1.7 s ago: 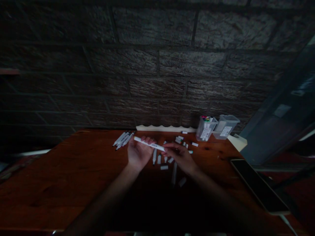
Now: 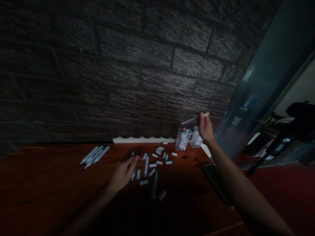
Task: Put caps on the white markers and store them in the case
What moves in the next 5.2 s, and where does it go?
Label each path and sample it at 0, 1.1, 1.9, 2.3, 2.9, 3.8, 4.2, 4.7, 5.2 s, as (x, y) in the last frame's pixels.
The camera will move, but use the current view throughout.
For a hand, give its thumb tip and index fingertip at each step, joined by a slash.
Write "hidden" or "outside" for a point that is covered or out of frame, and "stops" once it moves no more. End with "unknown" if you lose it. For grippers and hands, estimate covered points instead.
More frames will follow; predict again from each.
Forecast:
left hand: (138, 159)/(142, 160) (135, 157)/(135, 157) (135, 158)/(135, 158) (135, 159)/(136, 159) (137, 160)/(137, 160) (140, 162)/(140, 161) (139, 161)/(140, 160) (134, 157)/(135, 155) (135, 160)/(136, 159)
right hand: (202, 115)/(197, 118) (170, 157)/(168, 155) (169, 165)/(166, 163) (168, 164)/(166, 163) (169, 162)/(168, 160) (169, 163)/(167, 161) (168, 165)/(168, 164) (167, 166)/(166, 166) (161, 181)/(158, 182)

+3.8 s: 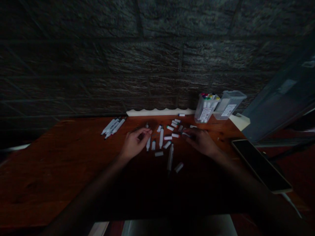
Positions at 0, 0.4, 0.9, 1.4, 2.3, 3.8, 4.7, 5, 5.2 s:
white marker with orange tip: (161, 138) (161, 138) (161, 138) (161, 138) (164, 132) (183, 131) (194, 128) (191, 132) (191, 133)
white cap with teal end: (154, 146) (154, 146) (154, 146) (154, 146) (154, 146) (157, 141) (155, 136) (159, 139) (158, 140)
left hand: (150, 133)/(151, 132) (150, 133)/(151, 132) (144, 129)/(145, 127) (147, 132)/(148, 130) (148, 133)/(149, 129) (159, 149)/(160, 137) (159, 144)/(155, 123) (161, 147)/(160, 129) (162, 147)/(160, 129)
right hand: (184, 136)/(182, 133) (184, 137)/(183, 137) (182, 139)/(181, 139) (175, 153)/(172, 154) (162, 134)/(163, 130) (178, 136)/(176, 134) (181, 133)/(179, 129) stops

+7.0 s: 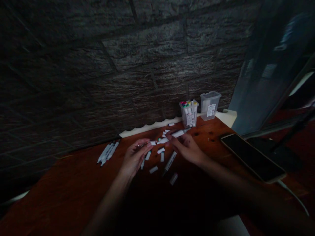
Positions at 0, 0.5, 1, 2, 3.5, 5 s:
white marker with orange tip: (174, 136) (152, 138) (137, 131) (159, 143) (174, 163) (189, 140)
white cap with orange end: (153, 143) (145, 158) (146, 155) (148, 150) (161, 167) (183, 153)
left hand: (150, 145)/(148, 142) (152, 147)/(154, 143) (137, 143)/(140, 138) (154, 152)/(156, 144) (172, 167)/(174, 165) (123, 141)/(140, 139)
right hand: (168, 136)/(167, 142) (163, 140)/(160, 133) (166, 135)/(165, 135) (179, 132)/(174, 130) (173, 133)/(172, 149) (195, 120)/(196, 140)

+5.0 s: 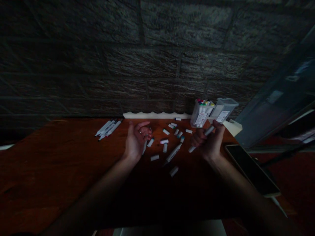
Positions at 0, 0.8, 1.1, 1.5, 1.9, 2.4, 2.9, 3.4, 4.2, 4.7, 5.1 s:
white marker with orange tip: (202, 138) (243, 74) (226, 87) (211, 107) hidden hidden hidden hidden hidden hidden hidden
white dual-tip marker: (143, 136) (143, 136) (143, 136) (143, 136) (143, 136) (144, 138) (148, 130) (147, 129) (150, 133) (147, 128) (147, 129)
left hand: (131, 121)/(149, 124) (130, 119)/(144, 122) (131, 119)/(145, 122) (131, 118)/(144, 122) (142, 127)/(143, 128) (150, 136)/(149, 134) (148, 129)/(148, 124) (147, 129)/(148, 122) (152, 132)/(154, 126) (148, 127)/(148, 123) (148, 130)/(150, 122)
right hand: (216, 120)/(209, 140) (241, 71)/(238, 79) (222, 82)/(225, 85) (211, 99)/(213, 102) (191, 125)/(190, 125) (184, 131)/(181, 132) (178, 139)/(177, 138) (180, 140)/(178, 137) (181, 140)/(177, 135) (182, 141)/(178, 138) (181, 140)/(180, 138)

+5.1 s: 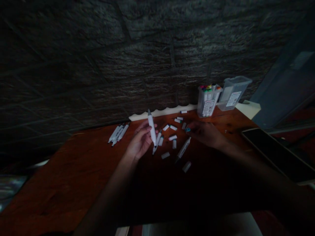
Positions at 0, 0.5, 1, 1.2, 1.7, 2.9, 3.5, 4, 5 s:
white dual-tip marker: (152, 128) (159, 142) (152, 131) (152, 137) (152, 145) (160, 142) (166, 142) (167, 139) (157, 131)
white dual-tip marker: (157, 144) (157, 144) (157, 144) (157, 144) (155, 148) (165, 147) (171, 146) (173, 144) (205, 139)
white cap with blue end: (188, 130) (187, 129) (189, 131) (188, 130) (189, 131) (188, 122) (184, 128) (183, 125) (204, 123)
left hand: (153, 129)/(152, 121) (160, 144)/(163, 132) (155, 131)/(153, 126) (157, 137)/(155, 133) (158, 143)/(157, 142) (165, 143)/(168, 137) (171, 145)/(174, 139) (174, 144)/(175, 138) (163, 131)/(162, 126)
right hand: (190, 133)/(188, 131) (190, 132)/(187, 129) (191, 133)/(189, 131) (191, 134)/(189, 132) (190, 134)/(189, 132) (189, 125)/(189, 120) (183, 135)/(181, 127) (183, 130)/(181, 130) (201, 120)/(201, 120)

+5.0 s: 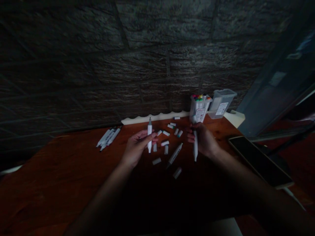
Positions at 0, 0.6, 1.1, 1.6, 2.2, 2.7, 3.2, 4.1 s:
white dual-tip marker: (150, 135) (150, 135) (144, 133) (144, 132) (145, 134) (146, 134) (144, 136) (155, 149)
white dual-tip marker: (195, 144) (195, 145) (195, 144) (195, 142) (198, 149) (193, 149) (183, 154) (183, 154)
white cap with blue end: (195, 129) hidden hidden (196, 125) (197, 130) (187, 132) (184, 134) (177, 138)
left hand: (155, 135)/(155, 131) (153, 133)/(154, 129) (145, 130)/(147, 128) (145, 130)/(147, 127) (147, 131)/(148, 128) (148, 131)/(150, 130) (148, 133)/(149, 130) (161, 149)/(164, 145)
right hand: (192, 125)/(192, 125) (192, 118)/(187, 121) (194, 119)/(194, 124) (194, 118)/(194, 125) (194, 123)/(193, 123) (185, 133)/(183, 128) (154, 137)/(154, 132) (167, 130)/(164, 126)

